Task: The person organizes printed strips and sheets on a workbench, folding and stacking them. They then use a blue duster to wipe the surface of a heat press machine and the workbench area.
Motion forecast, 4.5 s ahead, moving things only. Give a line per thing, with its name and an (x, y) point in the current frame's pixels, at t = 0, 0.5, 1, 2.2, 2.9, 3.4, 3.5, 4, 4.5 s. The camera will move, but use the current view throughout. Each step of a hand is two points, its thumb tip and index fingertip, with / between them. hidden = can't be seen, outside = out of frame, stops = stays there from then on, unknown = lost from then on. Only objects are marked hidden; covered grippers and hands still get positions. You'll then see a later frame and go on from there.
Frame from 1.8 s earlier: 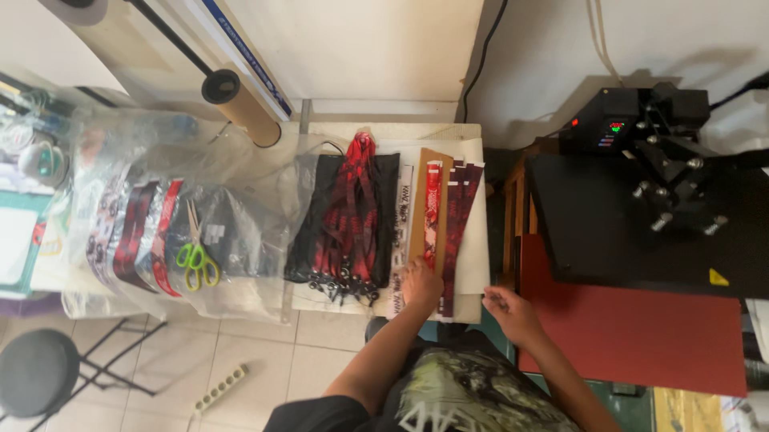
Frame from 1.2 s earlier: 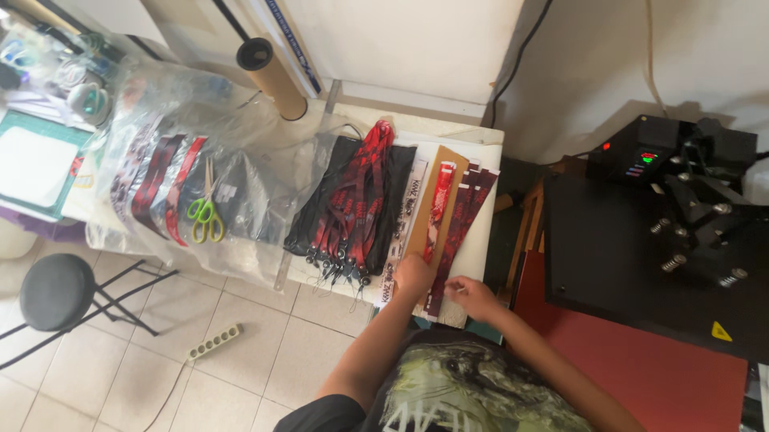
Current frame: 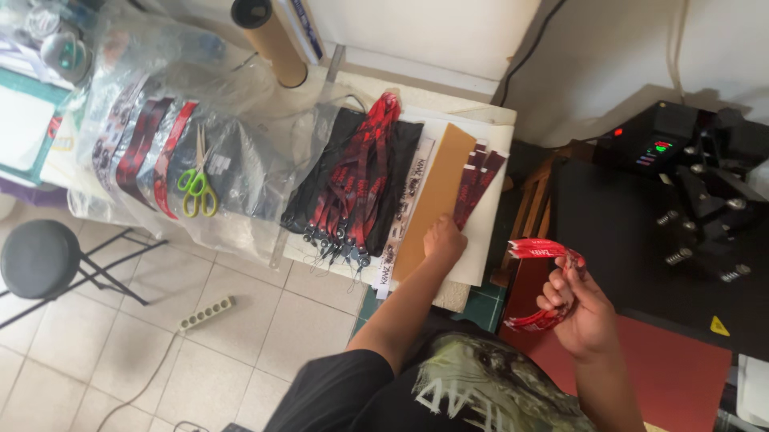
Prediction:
bright red printed strips: (562, 278) (545, 272) (537, 278) (250, 318) (97, 274) (1, 195) outside outside outside
dark maroon printed strips: (466, 206) (465, 202) (449, 215) (197, 374) (88, 347) outside outside outside outside
left hand: (455, 233)/(449, 223) (456, 228)/(450, 221) (456, 218)/(456, 222) (184, 360)/(187, 348) (64, 334)/(67, 331) outside outside outside outside
right hand: (575, 269)/(562, 263) (552, 259)/(538, 254) (541, 263)/(528, 259) (234, 303)/(230, 310) (75, 265)/(74, 272) outside outside outside outside

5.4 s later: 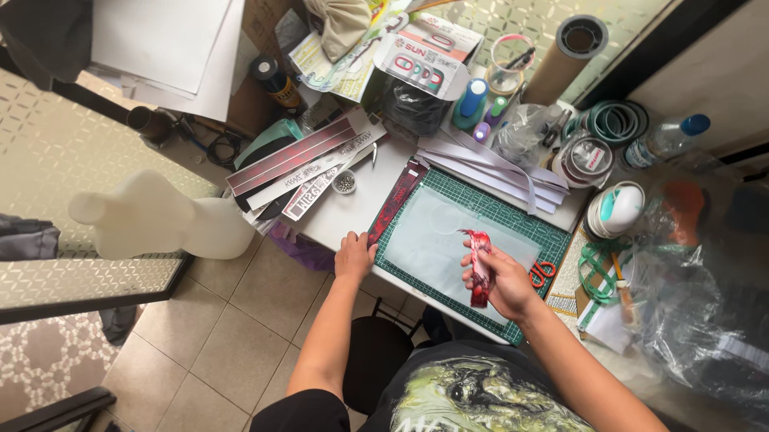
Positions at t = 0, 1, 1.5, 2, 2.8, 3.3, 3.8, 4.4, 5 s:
bright red printed strips: (479, 266) (415, 216) (432, 213) (425, 216) (425, 214) (437, 184) (424, 210) (420, 223) (420, 223)
translucent white sheet: (451, 246) (451, 246) (486, 273) (490, 294) (555, 281) (538, 291) (531, 294) (589, 306) (548, 296)
left hand: (377, 246)/(365, 237) (431, 193)/(434, 195) (414, 248)/(403, 236) (408, 249)/(400, 237) (428, 202)/(421, 184) (420, 207)/(419, 198) (408, 259)/(399, 245) (423, 208)/(420, 182) (475, 282)/(478, 272)
right hand: (483, 251)/(466, 244) (482, 298)/(489, 309) (539, 322)/(544, 322) (570, 324)/(571, 309) (634, 317)/(648, 306) (607, 312)/(630, 306) (601, 326)/(612, 318) (671, 359)/(686, 357) (602, 372)/(610, 362)

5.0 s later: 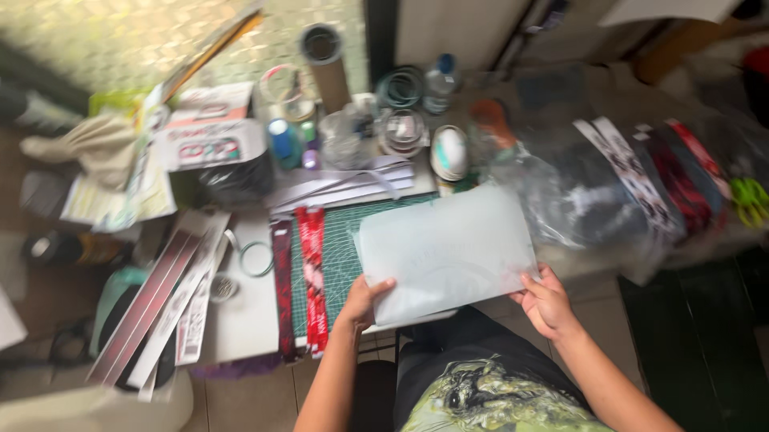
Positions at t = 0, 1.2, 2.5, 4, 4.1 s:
translucent white sheet: (447, 253) (522, 168) (502, 168) stops
left hand: (392, 281)/(392, 269) (523, 213)/(508, 202) outside outside outside
right hand: (527, 276)/(526, 263) (690, 295)/(674, 286) outside outside outside

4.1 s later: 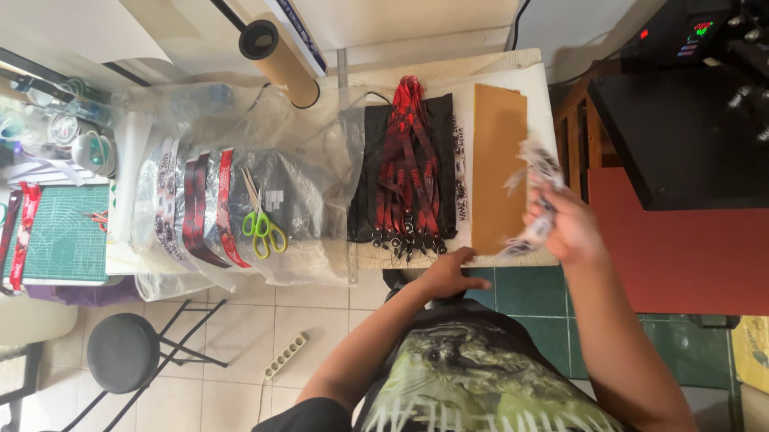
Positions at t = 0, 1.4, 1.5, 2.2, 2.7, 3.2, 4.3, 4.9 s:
white printed strips: (541, 198) (486, 231) (487, 226) (316, 317) (179, 386) (119, 377) (60, 216) (67, 217)
left hand: (484, 283)/(478, 255) (492, 305)/(501, 292) (492, 311)/(501, 282) (312, 339)/(302, 290) (170, 404)/(149, 377) (93, 386)/(104, 376) (60, 261)/(64, 254) (71, 263)/(73, 254)
right hand: (546, 184)/(531, 178) (483, 200)/(475, 208) (482, 198)/(473, 202) (323, 321)/(327, 324) (202, 393)/(194, 377) (133, 365)/(120, 363) (46, 208)/(50, 205) (59, 213)/(64, 203)

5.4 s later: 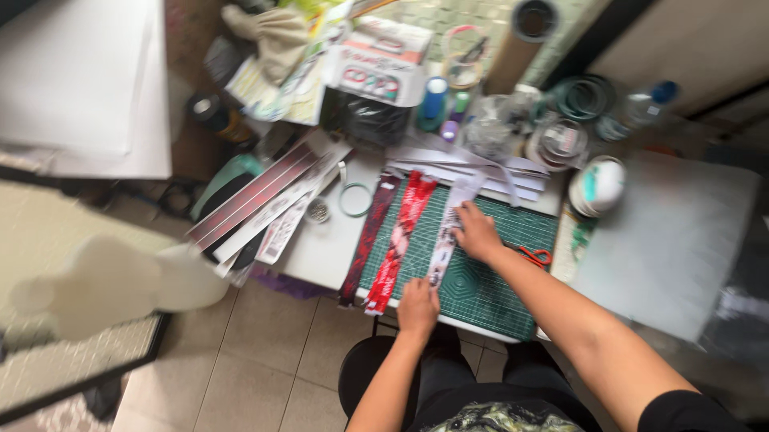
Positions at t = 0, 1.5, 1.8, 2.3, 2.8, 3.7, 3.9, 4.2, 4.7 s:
white printed strips: (448, 232) (445, 263) stops
translucent white sheet: (661, 244) outside (652, 368) outside outside outside outside outside outside
left hand: (436, 289)/(429, 280) (643, 353)/(603, 307) (602, 392)/(590, 347) outside outside outside outside outside outside
right hand: (449, 231)/(453, 205) outside/(768, 329) (690, 344)/(648, 299) (483, 421)/(459, 415) outside outside outside outside outside

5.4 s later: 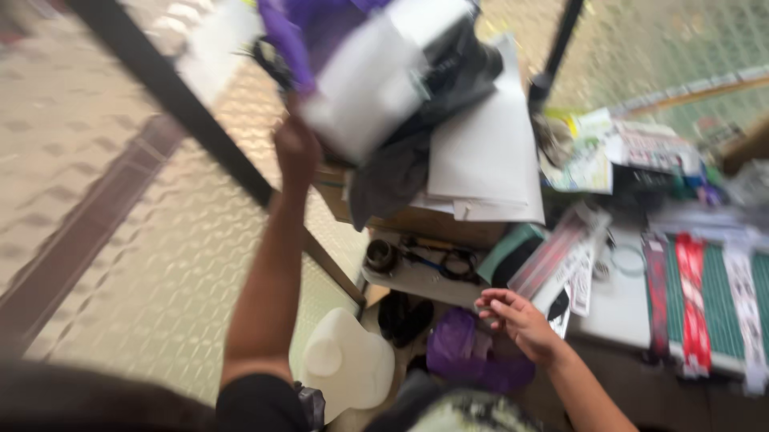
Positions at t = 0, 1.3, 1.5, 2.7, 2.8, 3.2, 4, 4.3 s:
translucent white sheet: (367, 94) (384, 59) (373, 49) hidden hidden hidden hidden hidden
left hand: (301, 104)/(313, 96) (373, 89)/(366, 57) (380, 86)/(381, 65) outside outside outside outside outside
right hand: (497, 303)/(484, 295) (391, 112)/(391, 95) (395, 112)/(390, 88) outside outside outside outside outside

